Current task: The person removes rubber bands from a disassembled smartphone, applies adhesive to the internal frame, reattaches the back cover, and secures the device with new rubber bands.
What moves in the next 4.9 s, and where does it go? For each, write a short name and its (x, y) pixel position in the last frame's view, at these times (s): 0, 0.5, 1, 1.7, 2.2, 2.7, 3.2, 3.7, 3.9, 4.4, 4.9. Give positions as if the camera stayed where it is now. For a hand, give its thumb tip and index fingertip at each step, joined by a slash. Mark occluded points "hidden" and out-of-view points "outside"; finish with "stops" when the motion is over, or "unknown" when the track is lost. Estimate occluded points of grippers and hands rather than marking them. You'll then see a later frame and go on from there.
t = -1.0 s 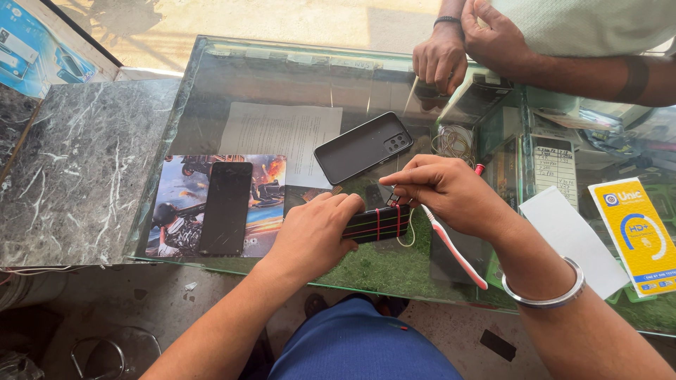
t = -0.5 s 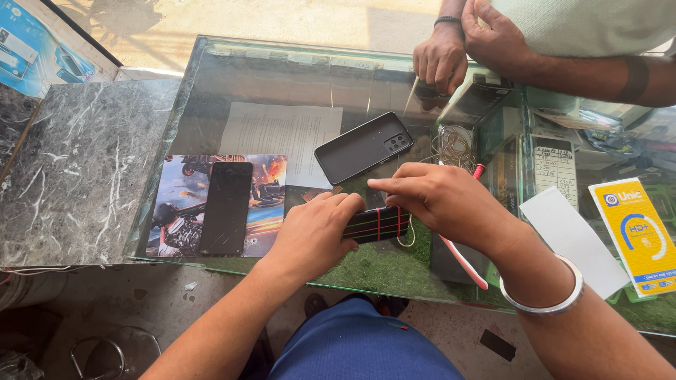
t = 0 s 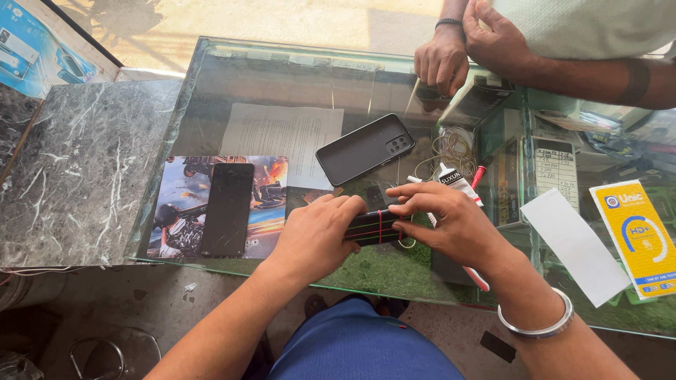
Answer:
smartphone wrapped in rubber bands: (370, 228) (374, 228) (372, 229) (377, 222) (415, 218) (373, 211) (346, 223) (343, 214) (337, 217) (300, 267) (255, 210)
black phone case: (364, 149) (364, 149) (364, 149) (364, 149) (369, 147) (340, 175) (355, 196) (354, 193) (354, 191) (384, 211) (278, 197)
left hand: (357, 248)/(356, 216) (357, 249)/(357, 218) (356, 249)/(356, 218) (365, 233)/(362, 207) (366, 177)/(348, 117) (347, 191)/(354, 183) (363, 215)/(362, 192) (351, 205)/(357, 188) (357, 207)/(360, 187) (380, 214)/(385, 194) (270, 202)/(263, 172)
right hand: (394, 229)/(392, 214) (404, 222)/(393, 211) (402, 215)/(397, 206) (397, 248)/(394, 219) (421, 223)/(434, 204) (388, 212)/(406, 187) (390, 210)/(406, 179) (384, 242)/(384, 223) (398, 231)/(395, 214) (413, 159)/(407, 150) (431, 245)/(434, 225)

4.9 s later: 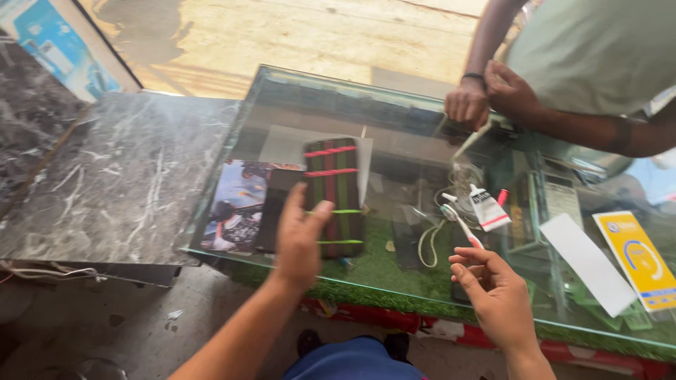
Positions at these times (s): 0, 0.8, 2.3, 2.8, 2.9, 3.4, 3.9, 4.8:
smartphone wrapped in rubber bands: (334, 198) (263, 191) outside outside outside outside outside hidden
adhesive tube: (487, 208) (481, 203) (417, 261) (413, 261) (412, 261) (413, 262) (413, 265) (398, 261)
small white tube cap: (449, 197) (449, 197) (434, 228) (428, 233) (430, 233) (430, 234) (428, 236) (408, 228)
left hand: (320, 205)/(308, 181) (275, 199)/(270, 188) (441, 257)/(428, 252) (439, 256)/(426, 249) (437, 256)/(425, 249) (439, 256)/(426, 247) (437, 264)/(423, 258) (418, 273)/(396, 250)
right hand: (462, 257)/(464, 240) (465, 213)/(478, 190) (444, 236)/(434, 219) (437, 240)/(427, 221) (438, 240)/(428, 221) (439, 240)/(428, 223) (437, 245)/(425, 226) (462, 252)/(457, 226)

